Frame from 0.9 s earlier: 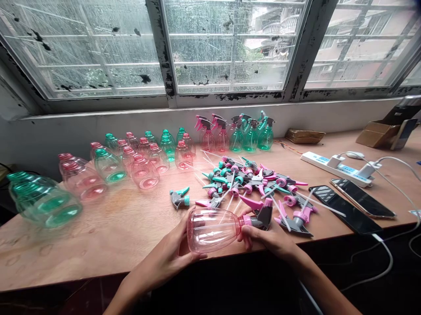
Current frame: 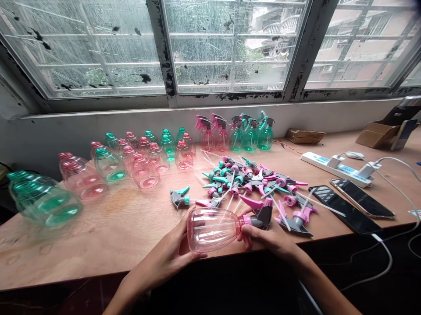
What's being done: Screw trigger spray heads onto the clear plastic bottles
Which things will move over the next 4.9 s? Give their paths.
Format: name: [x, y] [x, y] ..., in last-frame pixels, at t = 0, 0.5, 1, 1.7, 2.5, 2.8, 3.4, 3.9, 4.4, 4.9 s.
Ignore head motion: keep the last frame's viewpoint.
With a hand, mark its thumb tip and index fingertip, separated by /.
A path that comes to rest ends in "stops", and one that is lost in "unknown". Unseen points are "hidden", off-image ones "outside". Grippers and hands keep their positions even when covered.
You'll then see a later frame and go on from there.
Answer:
right hand: [241, 225]/[241, 224] [241, 226]/[241, 222] [241, 225]/[241, 222] [241, 225]/[241, 223] [241, 226]/[240, 240] [241, 227]/[241, 236] stops

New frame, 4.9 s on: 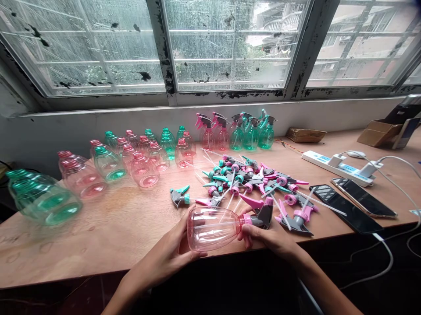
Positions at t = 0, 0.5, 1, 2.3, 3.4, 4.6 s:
right hand: [241, 225]/[240, 235] [242, 226]/[240, 225] [241, 225]/[240, 223] [241, 225]/[241, 230] [242, 225]/[241, 225] [241, 224]/[241, 223]

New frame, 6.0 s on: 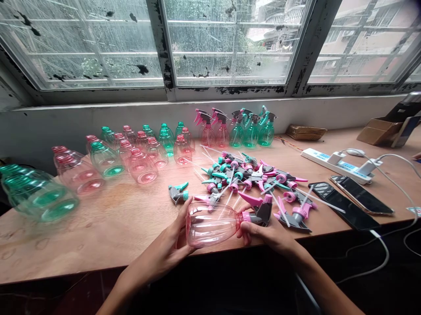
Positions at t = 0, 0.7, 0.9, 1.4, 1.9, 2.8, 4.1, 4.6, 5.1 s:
left hand: [195, 240]/[192, 197] [198, 242]/[193, 197] [201, 247]/[194, 197] [201, 247]/[196, 199] [201, 247]/[196, 200] [201, 246]/[197, 201] stops
right hand: [240, 223]/[241, 229] [239, 224]/[240, 233] [239, 224]/[239, 227] [239, 224]/[238, 222] [239, 224]/[238, 218] [239, 223]/[238, 218] [240, 224]/[238, 218] [239, 225]/[239, 224] [239, 224]/[238, 219]

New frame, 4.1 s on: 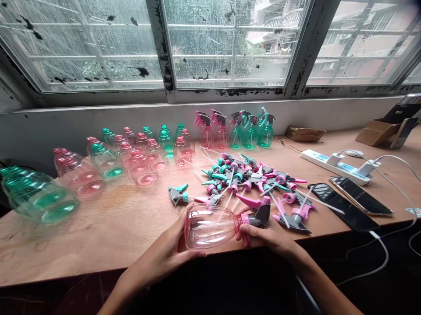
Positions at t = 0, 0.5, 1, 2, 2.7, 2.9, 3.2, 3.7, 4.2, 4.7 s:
right hand: [240, 225]/[238, 220] [239, 226]/[239, 226] [239, 225]/[238, 220] [239, 226]/[238, 228] [240, 225]/[241, 238] stops

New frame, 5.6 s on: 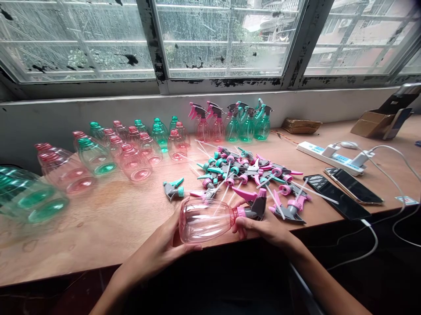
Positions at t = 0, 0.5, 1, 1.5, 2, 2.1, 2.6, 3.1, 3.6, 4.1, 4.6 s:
right hand: [235, 220]/[237, 231] [235, 219]/[238, 230] [234, 219]/[237, 229] [235, 218]/[236, 232] [235, 219]/[236, 232] [235, 220]/[236, 232] [235, 219]/[237, 231] [235, 220]/[234, 215] [235, 220]/[234, 210] [235, 219]/[236, 230] [234, 220]/[239, 230]

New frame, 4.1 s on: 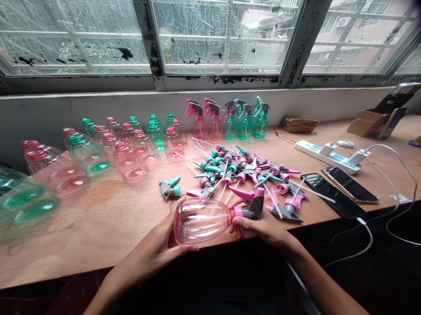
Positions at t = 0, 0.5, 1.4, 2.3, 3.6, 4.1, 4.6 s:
left hand: [194, 244]/[191, 197] [195, 244]/[192, 196] [190, 239]/[186, 194] [193, 244]/[177, 191] stops
right hand: [231, 219]/[233, 229] [231, 219]/[236, 230] [232, 219]/[233, 227] [231, 222]/[232, 229] [230, 222]/[230, 218] stops

